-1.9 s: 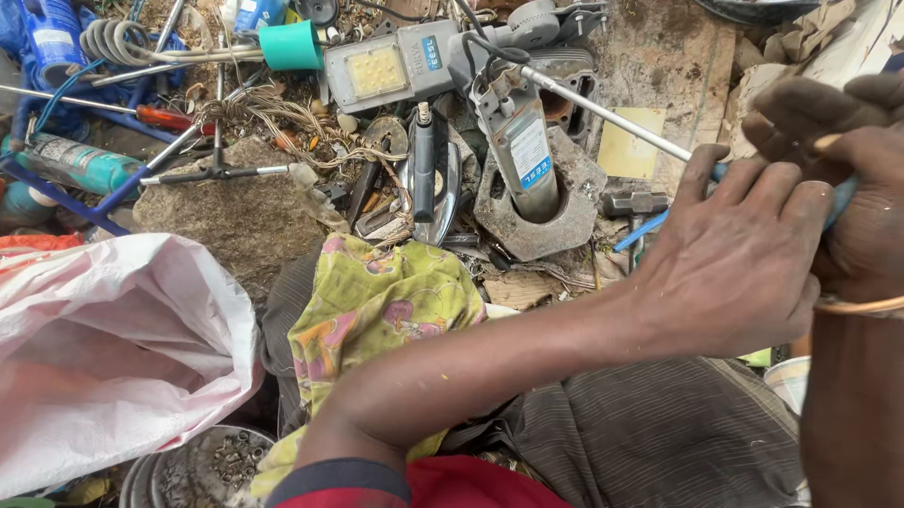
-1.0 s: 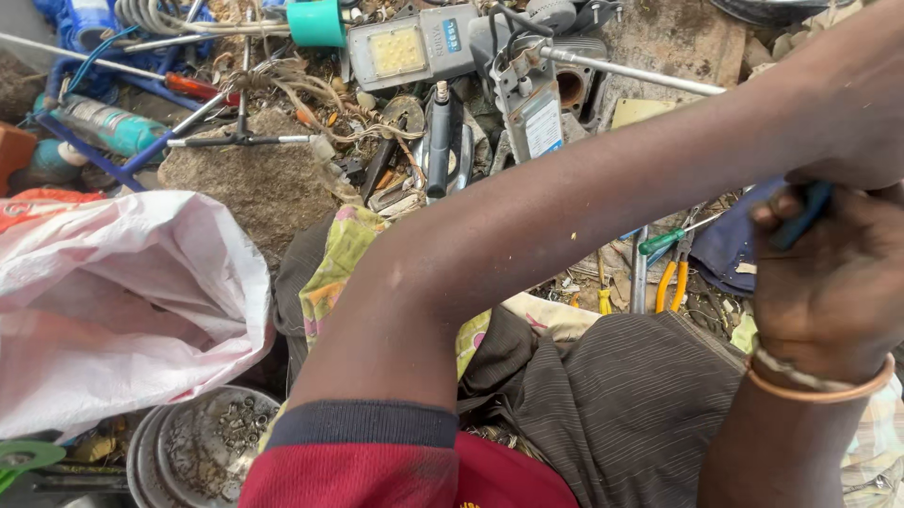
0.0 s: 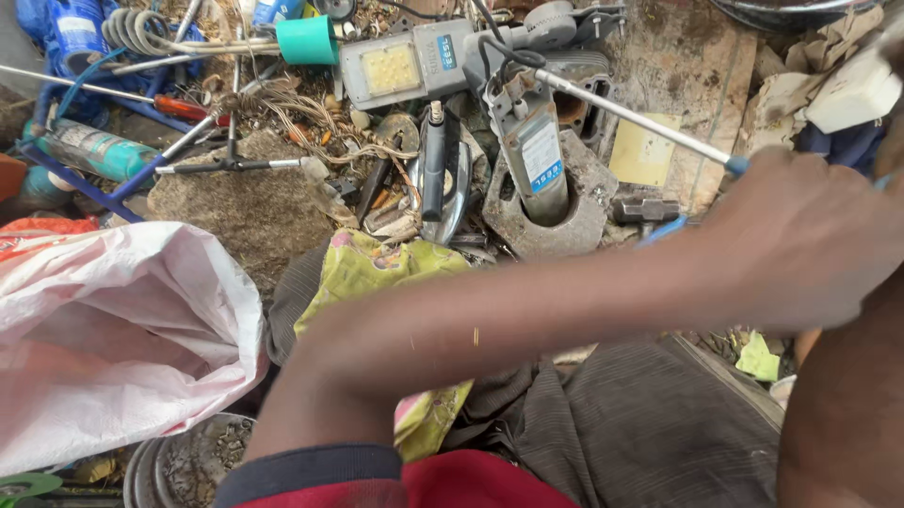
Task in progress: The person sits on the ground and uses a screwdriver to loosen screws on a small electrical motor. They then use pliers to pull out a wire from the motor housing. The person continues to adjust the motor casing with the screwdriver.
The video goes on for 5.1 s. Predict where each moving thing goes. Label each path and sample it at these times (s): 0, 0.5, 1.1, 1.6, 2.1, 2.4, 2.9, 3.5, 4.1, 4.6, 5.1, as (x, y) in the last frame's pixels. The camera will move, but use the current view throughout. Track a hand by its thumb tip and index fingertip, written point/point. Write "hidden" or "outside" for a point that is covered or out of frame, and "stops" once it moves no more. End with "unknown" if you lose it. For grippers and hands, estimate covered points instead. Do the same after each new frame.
T-handle socket wrench with blue handle: (703, 148) (724, 106) (674, 104) (686, 102) (659, 120) (686, 160) (661, 98) (697, 133) (650, 121) (680, 129) (686, 144)
left hand: (869, 243)/(875, 198) (903, 153)/(888, 119) (888, 129)/(870, 102) (782, 178)/(742, 128) (780, 209)/(773, 203) (812, 265)/(795, 220) (887, 214)/(902, 63) outside/(867, 136) (762, 305)/(853, 196) (833, 194)/(869, 138) (832, 205)/(822, 188)
right hand: outside outside (805, 190)/(786, 196) (868, 102)/(843, 91) outside outside outside outside/(862, 147) outside/(879, 60) (725, 179)/(785, 86) (856, 183)/(885, 126)

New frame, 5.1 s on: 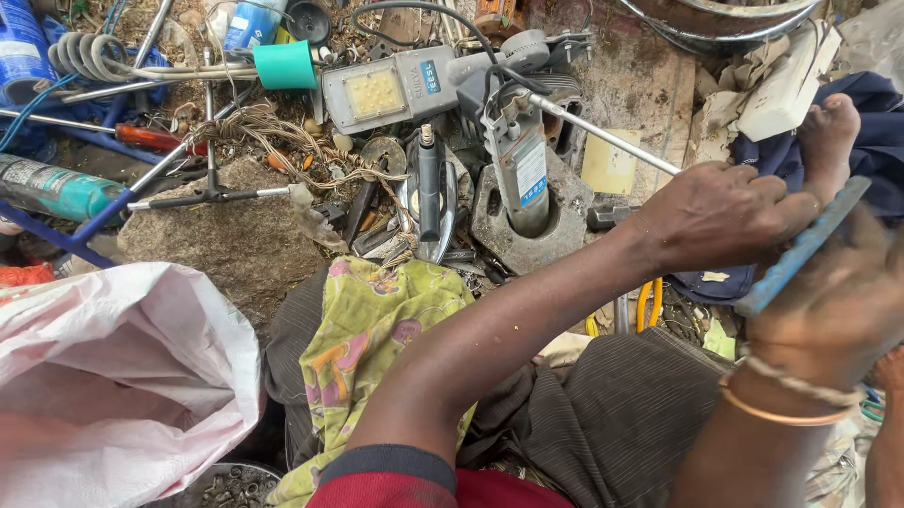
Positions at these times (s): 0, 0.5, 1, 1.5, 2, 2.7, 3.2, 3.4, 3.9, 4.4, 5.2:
T-handle socket wrench with blue handle: (670, 168) (661, 165) (663, 157) (664, 138) (663, 145) (657, 135) (646, 146) (656, 133) (648, 151) (635, 148) (647, 144)
left hand: (793, 217)/(783, 203) (777, 240)/(782, 225) (805, 242)/(794, 202) (840, 184)/(823, 161) (810, 174)/(790, 155) (814, 167)/(797, 155) (762, 204)/(755, 188) (798, 151)/(786, 129) (761, 181)/(724, 206) (776, 201)/(748, 187) (755, 175)/(730, 175)
right hand: (830, 205)/(843, 156) (818, 138)/(823, 104) (866, 189)/(822, 159) (729, 191)/(707, 135) (814, 282)/(843, 239) (777, 250)/(761, 171) (903, 103)/(841, 78) (841, 134)/(830, 88) (889, 148)/(822, 91) outside/(864, 81) (814, 257)/(806, 210)

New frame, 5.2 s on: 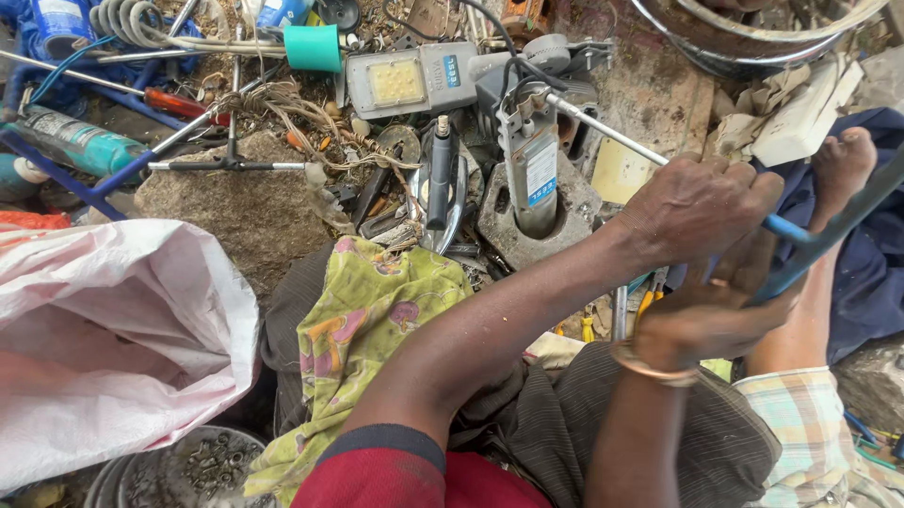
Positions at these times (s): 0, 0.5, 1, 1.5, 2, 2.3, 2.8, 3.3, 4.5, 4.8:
T-handle socket wrench with blue handle: (655, 157) (645, 160) (645, 153) (633, 157) (634, 149) (632, 153) (631, 146) (630, 154) (631, 163) (628, 167)
left hand: (758, 196)/(734, 194) (759, 232)/(719, 212) (761, 204)/(730, 201) (739, 210)/(710, 203) (738, 192)/(720, 186) (740, 207)/(710, 196) (739, 187)/(715, 185) (736, 200)/(710, 195) (740, 213)/(709, 208) (724, 218)/(708, 212)
right hand: (809, 282)/(806, 236) (808, 256)/(849, 201) (770, 227)/(769, 209) (782, 253)/(817, 246) (768, 263)/(806, 212) (757, 258)/(802, 199) (768, 281)/(784, 250) (778, 277)/(780, 270) (716, 281)/(761, 236) (750, 285)/(771, 254)

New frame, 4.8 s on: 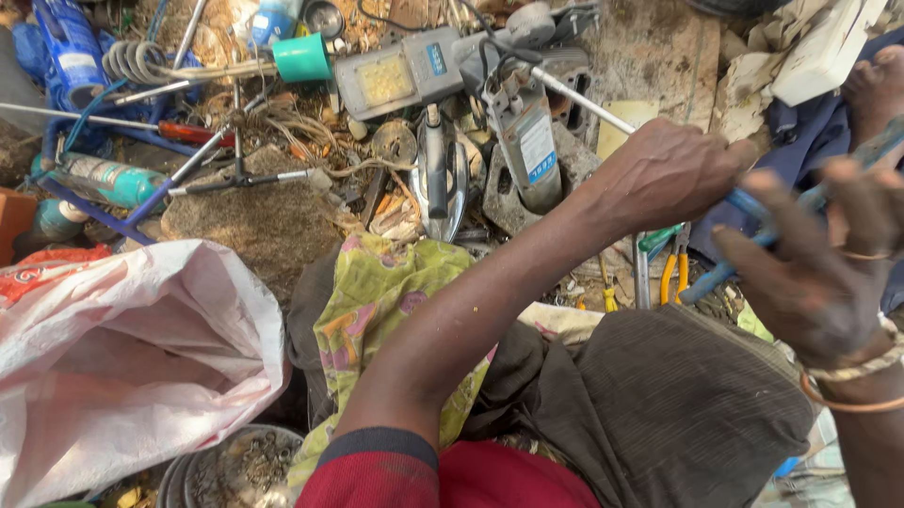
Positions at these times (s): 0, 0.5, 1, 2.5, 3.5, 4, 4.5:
T-handle socket wrench with blue handle: (627, 128) (620, 122) (649, 151) (634, 149) (636, 154) (701, 168) (693, 175)
grey metal housing with blue-and-white label and black cable: (527, 137) (527, 137) (527, 137) (527, 137) (527, 137) (530, 127) (515, 109)
left hand: (740, 168)/(722, 164) (743, 162)/(720, 159) (721, 219)/(754, 197) (714, 224)/(727, 210) (710, 243)/(725, 213) (531, 62)/(533, 66) (563, 59)/(586, 75)
right hand: (768, 233)/(786, 197) (779, 254)/(810, 206) (864, 243)/(855, 213) (747, 327)/(804, 274) (736, 269)/(754, 249) (749, 240)/(754, 231) (734, 234)/(733, 227)

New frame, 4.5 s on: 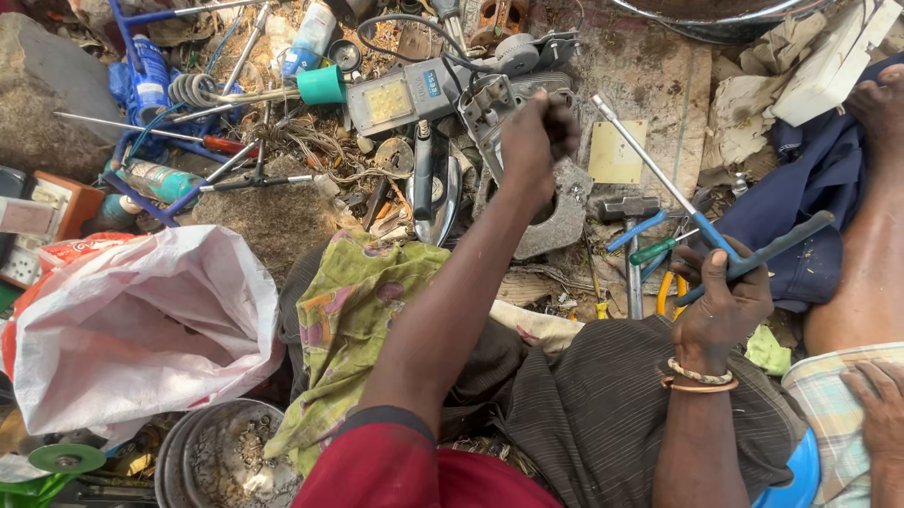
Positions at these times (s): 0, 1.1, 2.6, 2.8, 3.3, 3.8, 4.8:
T-handle socket wrench with blue handle: (675, 192) (700, 182) (563, 203) (566, 201) (641, 176) (685, 197) (666, 195)
grey metal housing with blue-and-white label and black cable: (497, 130) (509, 147) (510, 157) (510, 153) (510, 158) (504, 157) (496, 164)
left hand: (543, 86)/(566, 100) (494, 101)/(484, 74) (470, 52)/(481, 75) (484, 112)/(456, 104) (487, 117)/(482, 116) (248, 233)/(248, 228) (471, 134)/(468, 143)
right hand: (718, 249)/(719, 243) (747, 227)/(746, 231) (603, 213)/(608, 221) (608, 214)/(612, 223) (739, 185)/(737, 191) (763, 214)/(764, 220) (742, 216)/(735, 213)

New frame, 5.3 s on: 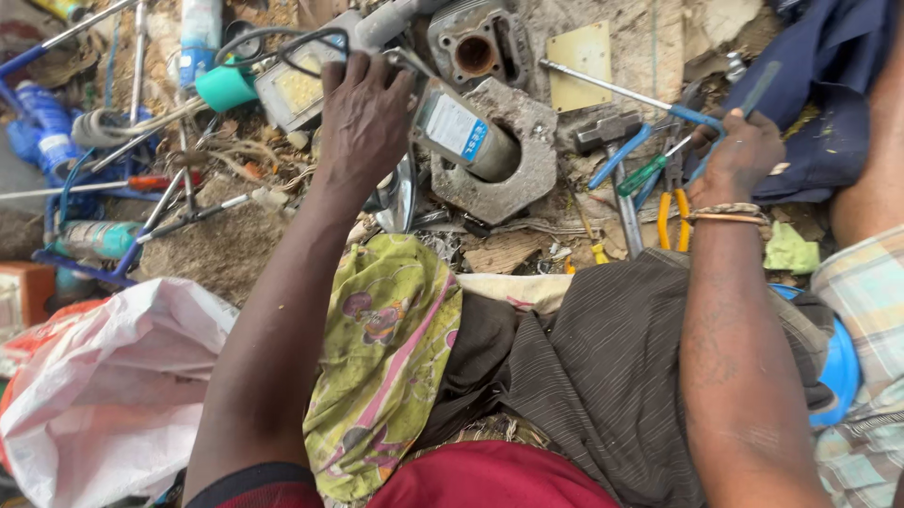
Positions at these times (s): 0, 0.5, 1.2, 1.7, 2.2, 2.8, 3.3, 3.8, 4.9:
T-handle socket wrench with blue handle: (647, 99) (644, 104) (631, 125) (632, 124) (640, 125) (633, 127) stops
left hand: (413, 92)/(400, 84) (415, 81)/(394, 92) (411, 85)/(391, 74) (409, 94)/(399, 76) (414, 78)/(390, 88) (408, 94)/(400, 76) (409, 83)/(388, 97) (409, 78)/(384, 103) (390, 99)/(384, 84)
right hand: (739, 108)/(732, 103) (729, 101)/(720, 103) (727, 86)/(757, 80) (716, 86)/(738, 78) (711, 83)/(729, 74) (709, 85)/(727, 71) (713, 78)/(724, 69) (722, 73)/(729, 66) (764, 76)/(773, 70)

